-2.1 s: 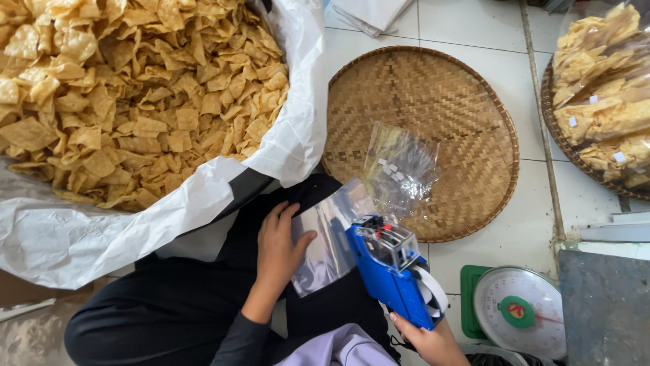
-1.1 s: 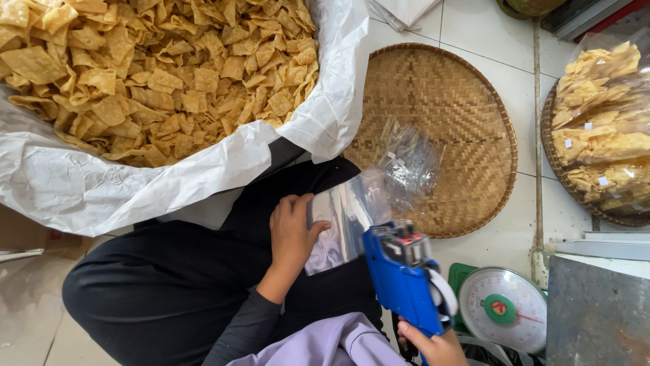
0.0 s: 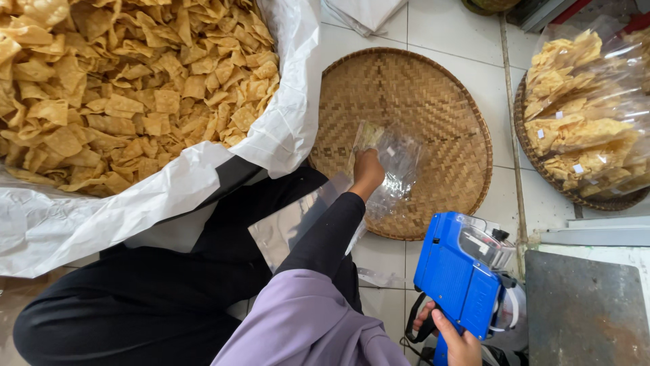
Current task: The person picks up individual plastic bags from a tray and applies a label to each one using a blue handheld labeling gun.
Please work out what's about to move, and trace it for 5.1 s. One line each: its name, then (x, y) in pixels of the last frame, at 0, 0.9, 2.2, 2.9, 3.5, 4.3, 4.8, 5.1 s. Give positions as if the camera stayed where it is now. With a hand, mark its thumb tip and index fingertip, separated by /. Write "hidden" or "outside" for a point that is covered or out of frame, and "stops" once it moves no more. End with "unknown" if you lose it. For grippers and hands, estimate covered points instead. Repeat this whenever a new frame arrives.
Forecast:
blue labeling gun: (462, 274) (351, 265) (398, 274) (414, 267) (478, 274) (388, 274) (355, 267) (364, 286)
clear plastic bag: (391, 168) (373, 170) (373, 170) (373, 170) hidden hidden hidden hidden
clear plastic bag: (289, 226) (289, 226) (289, 226) (304, 241) (404, 146) (382, 167) stops
left hand: (375, 165)/(378, 151) (284, 243)/(261, 210) (269, 258)/(245, 225) (259, 237)/(258, 219) (381, 133)/(385, 124) (308, 231)/(287, 191) (295, 253)/(272, 216) (293, 253)/(267, 217)
right hand: (436, 311)/(433, 303) (351, 315)/(356, 313) (381, 321)/(377, 309) (394, 313)/(391, 300) (444, 307)/(440, 298) (384, 317)/(384, 318) (353, 312)/(359, 315) (366, 334)/(370, 330)

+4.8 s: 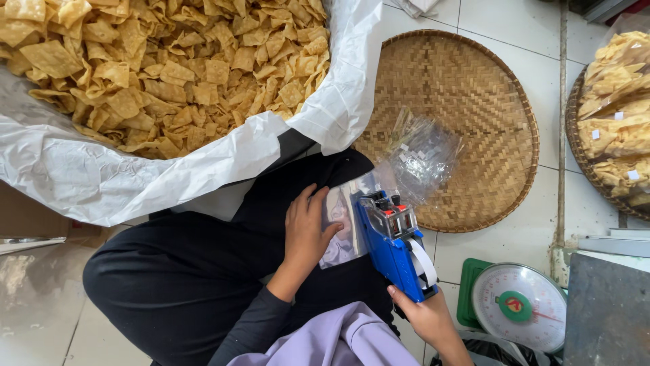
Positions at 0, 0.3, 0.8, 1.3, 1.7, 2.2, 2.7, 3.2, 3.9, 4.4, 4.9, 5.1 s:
blue labeling gun: (396, 247) (402, 267) (447, 266) (531, 272) (476, 271) (399, 242) (396, 259) (445, 267) (500, 268) (414, 254) (402, 250) (412, 273)
clear plastic bag: (347, 219) (347, 219) (360, 217) (466, 121) (443, 154) (426, 154) (426, 154) (426, 154) hidden hidden hidden hidden
clear plastic bag: hidden hidden hidden (349, 215) (349, 215) (349, 215) (349, 215) (356, 214) (438, 152) (430, 152) stops
left hand: (342, 226)/(324, 188) (340, 226)/(319, 188) (320, 209)/(316, 193) (418, 120)/(428, 100) (419, 145)/(417, 122) (344, 224)/(321, 184) (340, 222)/(318, 187) (325, 201)/(326, 192) (421, 136)/(414, 112) (357, 219)/(342, 173) (345, 223)/(328, 184) (345, 223)/(326, 185)
right hand: (392, 289)/(397, 293) (402, 312)/(406, 309) (435, 312)/(432, 304) (489, 302)/(485, 293) (455, 307)/(453, 298) (395, 288)/(396, 287) (394, 306)/(398, 307) (433, 312)/(430, 304) (469, 303)/(466, 294) (409, 297)/(409, 301) (399, 295)/(401, 297) (413, 319)/(412, 318)

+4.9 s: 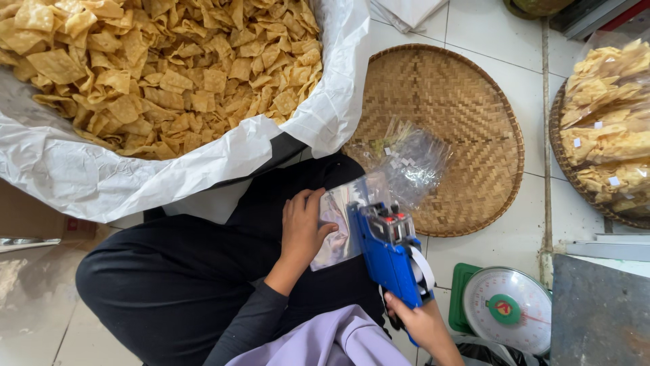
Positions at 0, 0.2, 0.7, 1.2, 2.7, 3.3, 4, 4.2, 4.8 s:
blue labeling gun: (392, 255) (402, 278) (446, 268) (461, 272) (496, 273) (480, 270) (409, 262) (402, 257) (394, 253)
clear plastic bag: (343, 221) (343, 221) (352, 224) (351, 215) (418, 157) (420, 164) stops
clear plastic bag: hidden hidden hidden hidden (339, 210) (340, 222) (333, 222) stops
left hand: (336, 228)/(321, 190) (337, 227)/(318, 191) (313, 207)/(311, 198) (315, 192)/(312, 183) (423, 185)/(418, 151) (379, 220)/(385, 197) (302, 205)/(289, 186) (308, 210)/(297, 190) (303, 210)/(293, 191)
right hand: (390, 298)/(391, 301) (403, 323)/(403, 322) (432, 313)/(428, 306) (443, 311)/(438, 302) (469, 302)/(464, 296) (455, 306)/(451, 297) (401, 309)/(398, 301) (395, 303)/(391, 295) (389, 298)/(388, 297)

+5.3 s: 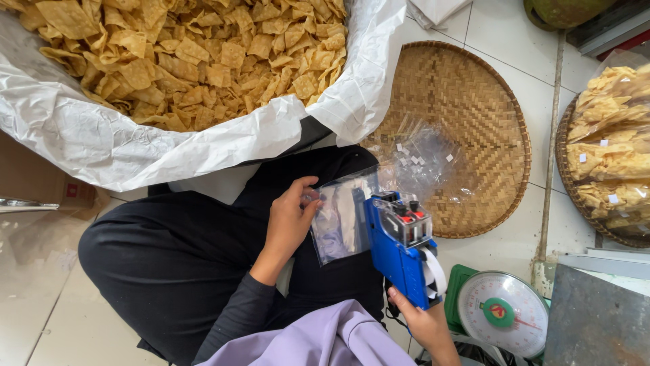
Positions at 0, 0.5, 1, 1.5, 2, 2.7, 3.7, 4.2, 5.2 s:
blue labeling gun: (402, 249) (394, 251) (481, 270) (495, 273) (431, 263) (399, 248) (432, 269) stops
clear plastic bag: (343, 218) (344, 216) (410, 177) (445, 161) (432, 164) stops
left hand: (320, 201)/(315, 178) (320, 197)/(315, 178) (388, 178)/(404, 161) (438, 144)/(444, 116) (363, 200)/(348, 167) (351, 209)/(337, 174) (332, 213)/(315, 180) (310, 204)/(300, 184) (311, 200)/(304, 188)
right hand: (394, 291)/(395, 288) (390, 295)/(393, 294) (451, 305)/(447, 297) (466, 302)/(463, 295) (421, 302)/(420, 302) (393, 291)/(396, 294) (419, 312)/(415, 305) stops

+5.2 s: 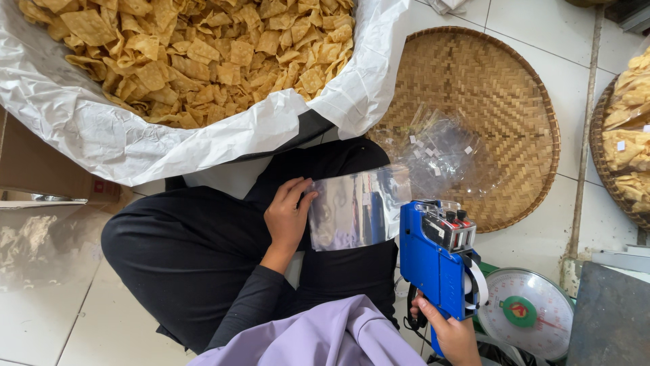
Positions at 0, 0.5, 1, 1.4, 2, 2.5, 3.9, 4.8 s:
blue labeling gun: (439, 258) (480, 259) (518, 277) (519, 271) (448, 267) (402, 250) (515, 267) (423, 256)
clear plastic bag: (357, 208) (417, 177) (475, 158) (506, 135) (449, 157) (449, 157) hidden hidden
clear plastic bag: hidden hidden (363, 203) (363, 203) (363, 203) (363, 203) (468, 141) (449, 157)
left hand: (315, 192)/(308, 181) (374, 182)/(388, 178) (469, 142)/(479, 112) (470, 148)/(473, 121) (392, 169)/(389, 139) (346, 207)/(330, 173) (419, 158)/(433, 143) (361, 201)/(352, 161)
right hand: (423, 302)/(421, 293) (453, 298)/(451, 288) (479, 305)/(477, 295) (482, 300)/(480, 291) (435, 308)/(434, 304) (392, 295)/(396, 291) (477, 300)/(475, 292) (408, 295)/(409, 299)

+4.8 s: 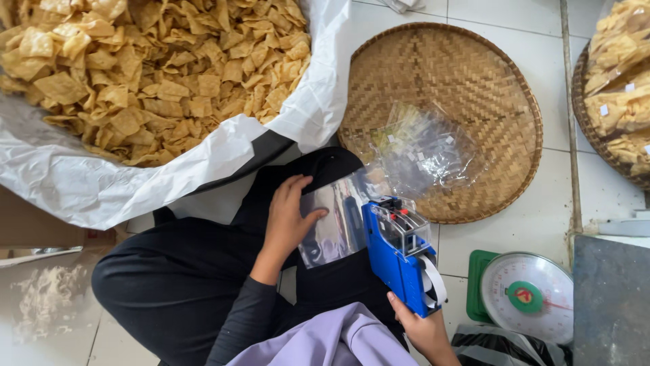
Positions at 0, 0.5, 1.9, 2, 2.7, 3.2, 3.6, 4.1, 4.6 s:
blue labeling gun: (402, 256) (371, 247) (422, 264) (423, 265) (424, 265) (451, 260) (521, 266) (513, 261) (471, 262)
clear plastic bag: (340, 217) (340, 217) (340, 217) (340, 217) (340, 216) (344, 214) (454, 120) (438, 141) (435, 152)
left hand: (325, 212)/(308, 176) (319, 216)/(308, 186) (305, 221)/(285, 197) (305, 222)/(284, 196) (306, 221)/(287, 199) (305, 214)/(316, 193) (421, 114)/(424, 91) (411, 139)/(405, 134) (384, 168)/(376, 138)
right hand: (392, 298)/(395, 302) (371, 294)/(378, 294) (409, 310)/(407, 305) (410, 310)/(408, 304) (409, 309)/(408, 301) (430, 302)/(429, 291) (477, 296)/(477, 286) (476, 293)/(476, 284) (448, 301)/(446, 292)

